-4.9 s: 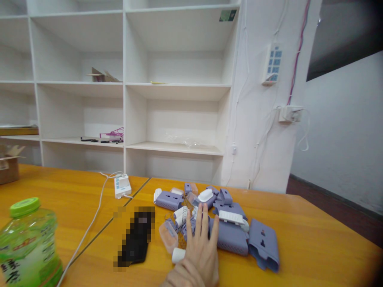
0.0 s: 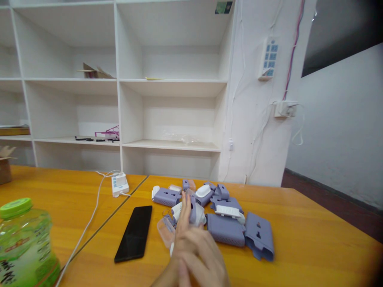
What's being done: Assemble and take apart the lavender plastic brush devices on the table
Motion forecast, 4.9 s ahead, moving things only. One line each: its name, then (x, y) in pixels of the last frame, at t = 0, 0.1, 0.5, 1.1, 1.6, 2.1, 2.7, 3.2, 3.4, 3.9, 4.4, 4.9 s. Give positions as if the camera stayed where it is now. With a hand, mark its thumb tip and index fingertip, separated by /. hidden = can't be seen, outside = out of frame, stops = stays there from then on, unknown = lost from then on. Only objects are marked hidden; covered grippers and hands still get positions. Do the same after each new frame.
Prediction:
lavender brush device with folding handle: (193, 210) (191, 210) (199, 209) (182, 204) (190, 209) (193, 215) (198, 221) (199, 221) (198, 219) (196, 222) (195, 224) (198, 228)
translucent pinkish plastic cap: hidden hidden (201, 230) (201, 222) (202, 235) (203, 243) stops
left hand: (199, 219)/(190, 194) (199, 217)/(187, 192) (207, 231)/(197, 199) (187, 201)/(180, 189) (197, 208)/(192, 192) (199, 215)/(199, 202) (200, 226)/(205, 207) (203, 225)/(206, 207) (204, 227)/(206, 209) (199, 231)/(202, 205) (198, 234)/(204, 207) (198, 247)/(207, 211)
right hand: (186, 252)/(176, 253) (200, 228)/(194, 222) (204, 212)/(202, 208) (200, 221)/(201, 212) (202, 238)/(204, 241) (206, 219)/(203, 212) (207, 220)/(205, 221) (209, 222)/(210, 230) (210, 223)/(210, 232) (205, 227)/(201, 229) (206, 230)/(199, 230) (209, 237)/(201, 237)

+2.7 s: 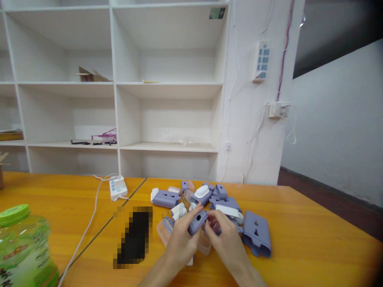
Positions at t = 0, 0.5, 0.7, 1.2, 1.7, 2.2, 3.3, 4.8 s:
lavender brush device with folding handle: (197, 222) (199, 221) (197, 219) (195, 223) (195, 225) (198, 229) (197, 222) (185, 205)
left hand: (199, 226)/(203, 207) (203, 225)/(205, 207) (203, 227)/(204, 210) (198, 231)/(201, 206) (198, 234)/(203, 207) (198, 247)/(206, 212) (211, 236)/(203, 218) (192, 200)/(188, 199)
right hand: (206, 220)/(204, 221) (209, 221)/(209, 230) (209, 223)/(209, 231) (204, 227)/(201, 229) (205, 230)/(199, 230) (208, 237)/(201, 237) (215, 208)/(210, 217) (219, 207)/(211, 197)

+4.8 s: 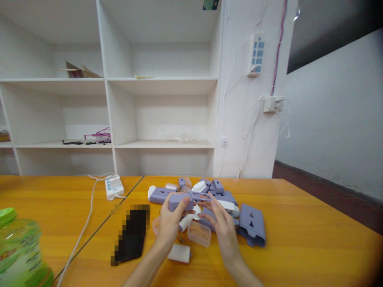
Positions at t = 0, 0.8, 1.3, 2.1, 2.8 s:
lavender brush device with folding handle: (181, 202) (191, 210) (191, 213) (190, 215) (191, 217)
left hand: (188, 196)/(185, 195) (202, 213)/(194, 207) (202, 217)/(196, 209) (203, 220)/(198, 209) (199, 224)/(200, 208)
right hand: (215, 202)/(207, 192) (211, 207)/(216, 188) (201, 217)/(207, 191) (190, 231)/(192, 201) (194, 223)/(188, 204)

